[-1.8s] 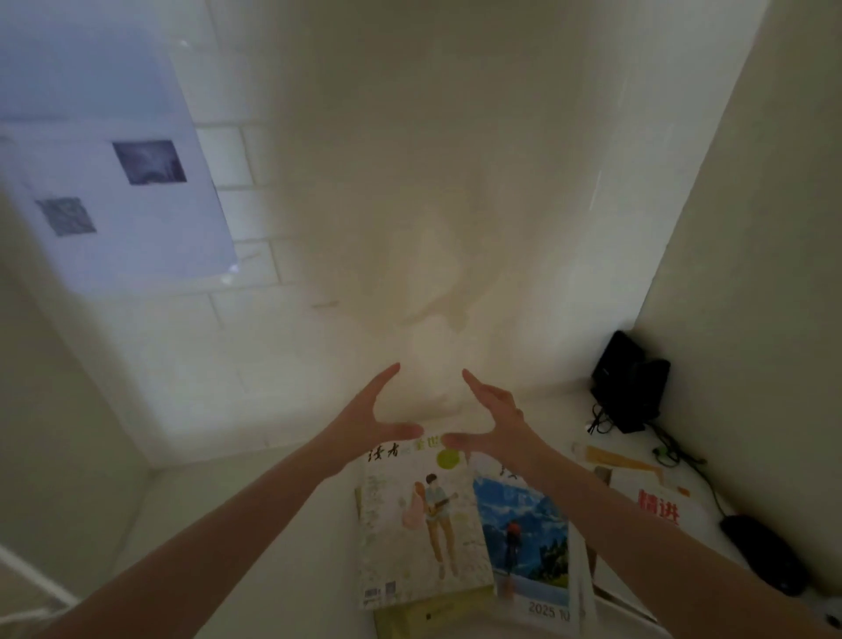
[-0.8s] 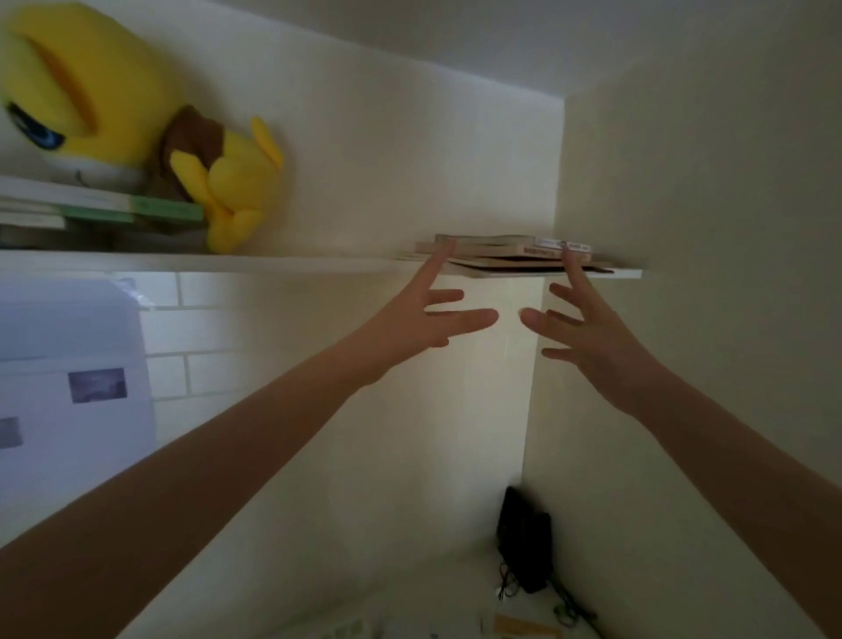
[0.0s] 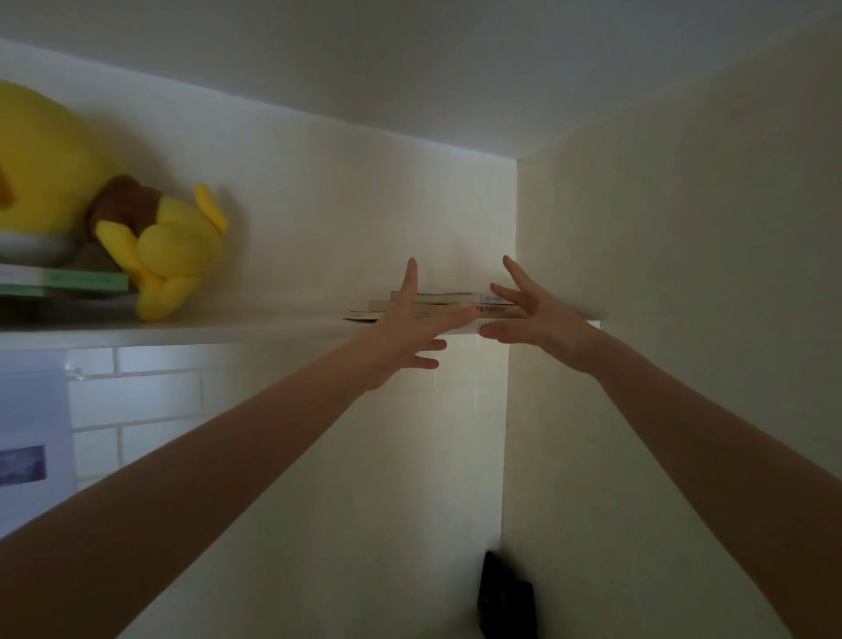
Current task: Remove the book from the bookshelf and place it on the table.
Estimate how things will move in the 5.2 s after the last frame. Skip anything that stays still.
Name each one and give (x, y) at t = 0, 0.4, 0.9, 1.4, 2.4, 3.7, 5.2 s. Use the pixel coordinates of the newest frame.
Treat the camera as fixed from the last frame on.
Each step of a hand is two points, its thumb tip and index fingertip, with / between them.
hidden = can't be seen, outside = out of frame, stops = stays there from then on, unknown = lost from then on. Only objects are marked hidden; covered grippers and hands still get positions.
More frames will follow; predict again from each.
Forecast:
stack of books with white illustrated cover on top: (454, 306) (455, 313) (453, 326) (467, 350) (401, 448) outside outside
left hand: (477, 310)/(414, 258) (459, 320)/(363, 261) (443, 308)/(404, 285) (414, 331)/(400, 305) (364, 317)/(371, 313) outside outside
right hand: (478, 337)/(497, 259) (456, 336)/(502, 270) (449, 373)/(473, 288) (504, 338)/(511, 290) (470, 401)/(459, 354) outside outside

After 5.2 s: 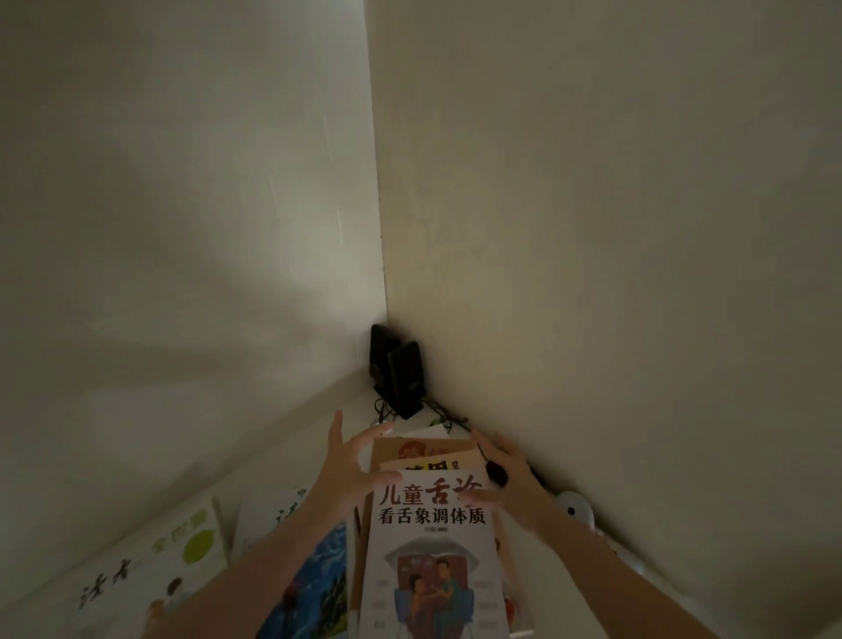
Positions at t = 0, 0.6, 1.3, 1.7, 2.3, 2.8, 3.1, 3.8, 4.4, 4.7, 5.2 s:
stack of books with white illustrated cover on top: (432, 547) (417, 520) stops
left hand: (401, 477)/(392, 418) (341, 392)/(319, 314) unknown
right hand: (458, 495)/(471, 430) (402, 397)/(419, 304) unknown

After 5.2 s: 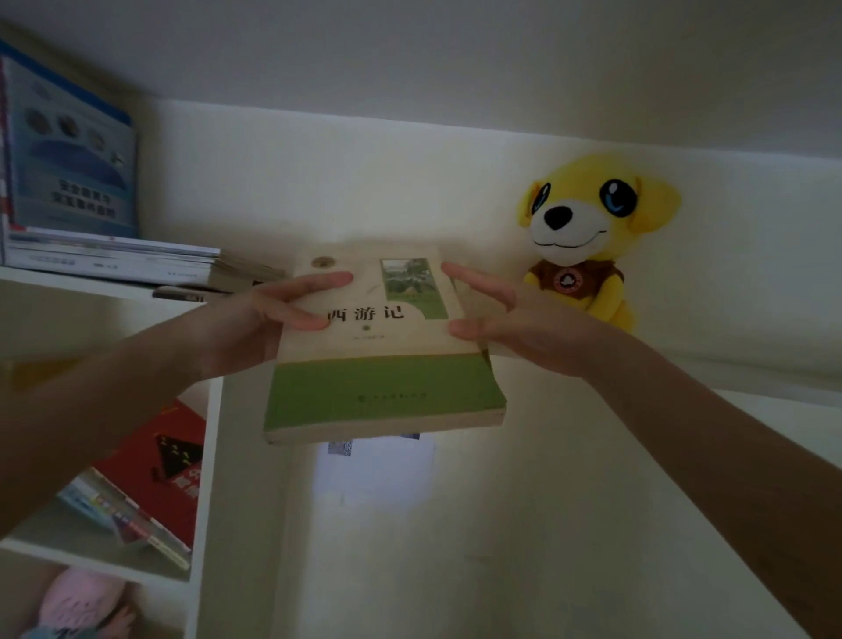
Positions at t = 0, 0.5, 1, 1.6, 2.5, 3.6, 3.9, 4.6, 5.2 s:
stack of cream and green Journey to the West books: (382, 340) (394, 476) outside outside outside outside stops
green psychology textbook with orange flower: (405, 320) (405, 320) (405, 320) (405, 320) (405, 320) (405, 320) (405, 320) (405, 320) (306, 315)
left hand: (319, 334)/(363, 279) (341, 486)/(372, 384) outside/(380, 531) outside outside (500, 569)/(471, 471) (429, 428)/(409, 360) (343, 289)/(314, 245) (349, 267)/(316, 279)
right hand: (452, 336)/(439, 272) (471, 503)/(466, 389) outside/(466, 553) outside outside (516, 600)/(531, 508) (440, 488)/(459, 396) (392, 317)/(397, 247) (307, 299)/(321, 207)

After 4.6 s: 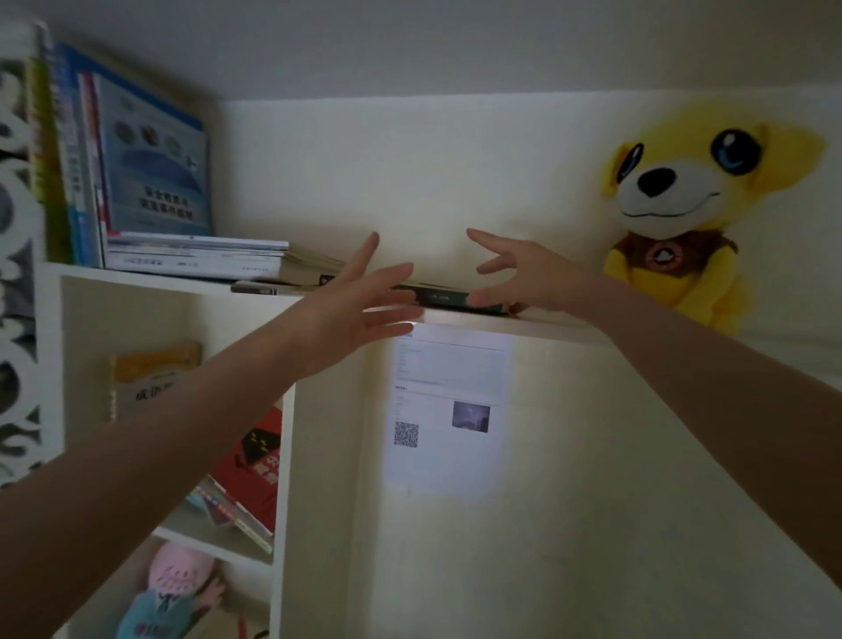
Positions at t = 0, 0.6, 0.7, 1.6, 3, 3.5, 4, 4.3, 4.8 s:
green psychology textbook with orange flower: (428, 296) (384, 305) (388, 308) (403, 402) outside outside outside stops
left hand: (417, 275)/(381, 231) (423, 251)/(383, 267) (422, 271)/(369, 264) (342, 478)/(355, 347) outside outside outside/(507, 560) (462, 462)/(425, 366) (346, 300)/(296, 231)
right hand: (464, 304)/(466, 229) (381, 287)/(392, 188) (390, 276)/(398, 203) (462, 424)/(473, 335) outside outside outside/(606, 604) (487, 496)/(501, 418) (374, 297)/(394, 215)

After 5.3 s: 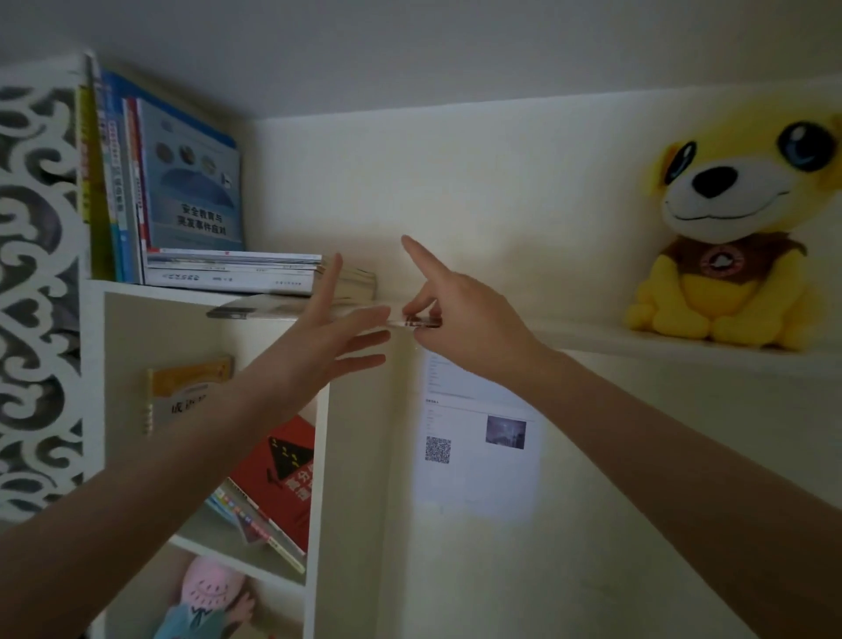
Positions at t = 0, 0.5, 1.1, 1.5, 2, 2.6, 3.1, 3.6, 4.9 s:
thin beige book with brown corners: (322, 312) (312, 335) (281, 387) (338, 494) outside outside outside outside hidden
left hand: (390, 314)/(343, 248) (319, 362)/(275, 290) (215, 458)/(236, 341) (270, 587)/(284, 436) outside/(525, 596) outside outside outside (361, 432)/(362, 354)
right hand: (416, 326)/(398, 231) (394, 302)/(380, 263) (362, 373)/(359, 297) (373, 478)/(362, 382) outside/(610, 582) outside outside outside (378, 312)/(373, 248)

